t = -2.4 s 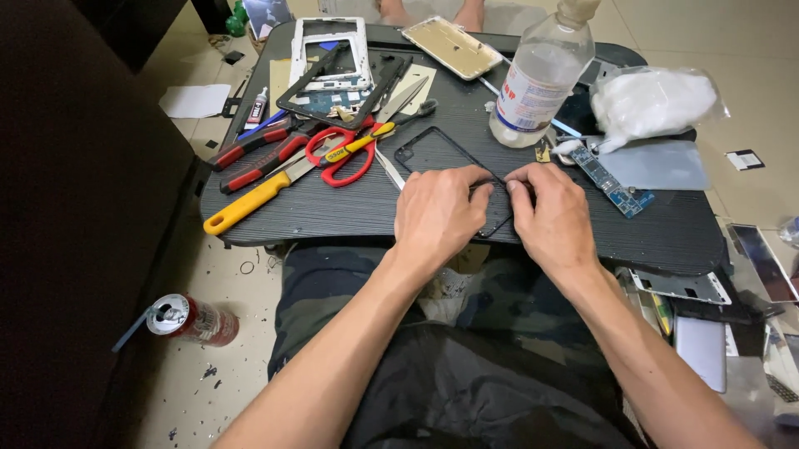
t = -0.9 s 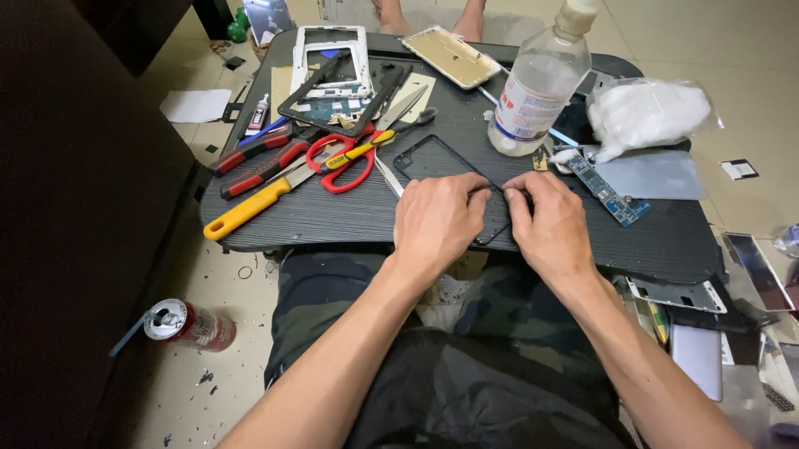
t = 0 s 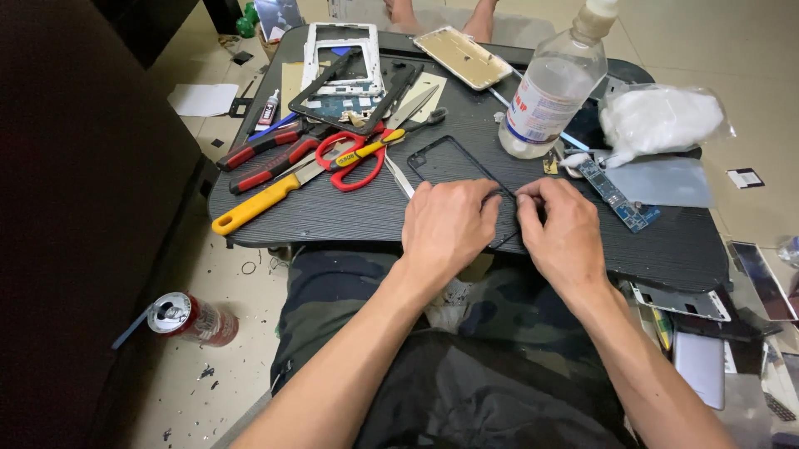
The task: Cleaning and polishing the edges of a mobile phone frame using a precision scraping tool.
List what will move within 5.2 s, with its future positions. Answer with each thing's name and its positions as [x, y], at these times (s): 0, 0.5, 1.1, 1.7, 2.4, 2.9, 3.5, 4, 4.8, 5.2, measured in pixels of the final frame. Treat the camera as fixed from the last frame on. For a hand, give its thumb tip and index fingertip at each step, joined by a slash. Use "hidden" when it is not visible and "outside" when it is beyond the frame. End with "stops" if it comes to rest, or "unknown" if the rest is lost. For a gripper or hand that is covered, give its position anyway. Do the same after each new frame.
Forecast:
left hand: [494, 198]/[493, 187] [490, 197]/[494, 188] [492, 200]/[494, 196] [491, 197]/[493, 195] [490, 199]/[490, 198] [486, 193]/[483, 191] [493, 197]/[491, 196] [492, 189]/[486, 197] [490, 197]/[490, 197] [488, 180]/[489, 170]
right hand: [526, 200]/[520, 198] [524, 200]/[517, 198] [523, 201]/[517, 198] [522, 200]/[516, 197] [522, 199]/[516, 198] [521, 200]/[517, 197] [522, 199]/[516, 196] [523, 199]/[517, 197] [522, 199]/[517, 198] [536, 183]/[533, 187]

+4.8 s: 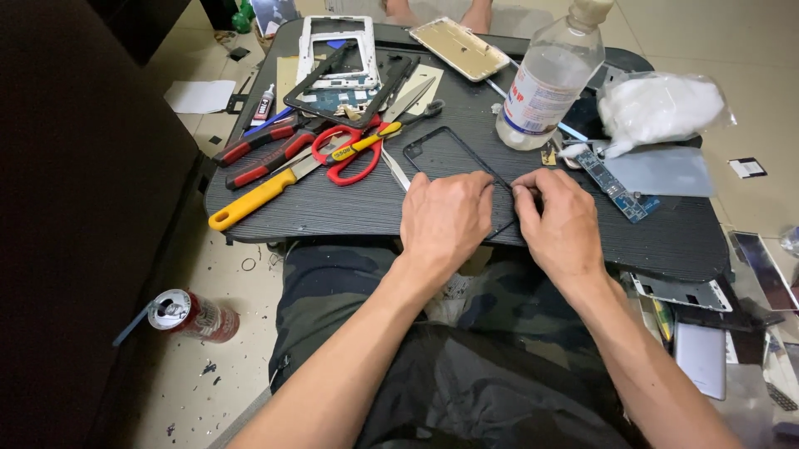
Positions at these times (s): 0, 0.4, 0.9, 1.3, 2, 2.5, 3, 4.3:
black phone frame: [467, 181] [472, 167] [473, 164] [469, 166] stops
left hand: [488, 188]/[488, 188] [485, 171]/[486, 161] [502, 157]/[493, 151] [505, 166]/[499, 164] [504, 160]/[504, 175] [500, 172]/[501, 173] [503, 163]/[500, 175] [499, 169]/[499, 170]
right hand: [520, 190]/[516, 189] [535, 174]/[531, 178] [536, 168]/[534, 165] [535, 169]/[530, 166] stops

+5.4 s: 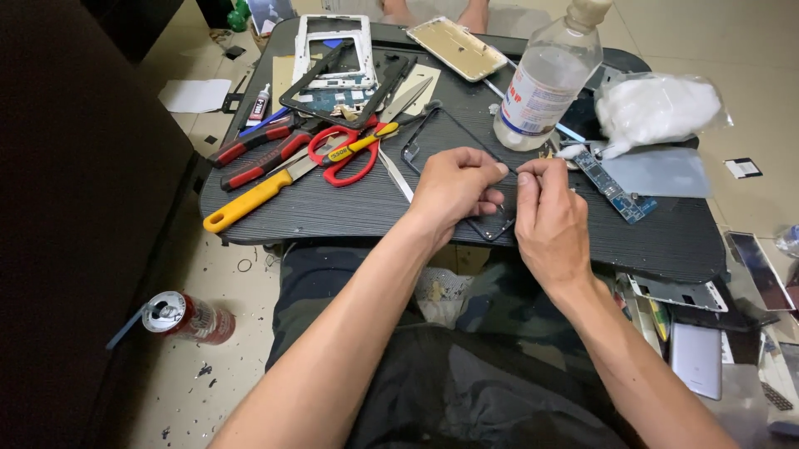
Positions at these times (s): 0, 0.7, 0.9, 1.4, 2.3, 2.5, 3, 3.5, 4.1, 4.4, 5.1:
thin metal scraping tool: [499, 206] [500, 206] [499, 204] [500, 208] [498, 202] [495, 196] [484, 193] [471, 190] [470, 174] [468, 175] [459, 170]
left hand: [497, 170]/[496, 174] [494, 169]/[496, 171] [495, 170]/[495, 172] [497, 169]/[501, 174] [472, 187]/[491, 186] [465, 191]/[475, 185] [475, 165]/[464, 156] [483, 209]/[479, 192] [487, 179]/[475, 174] [489, 179]/[476, 175] [480, 168]/[468, 172]
right hand: [528, 172]/[521, 169] [529, 174]/[521, 170] [529, 174]/[522, 171] [529, 174]/[520, 171] [527, 175]/[520, 172] [526, 175]/[520, 173] [519, 179]/[510, 180] [511, 184]/[503, 182] stops

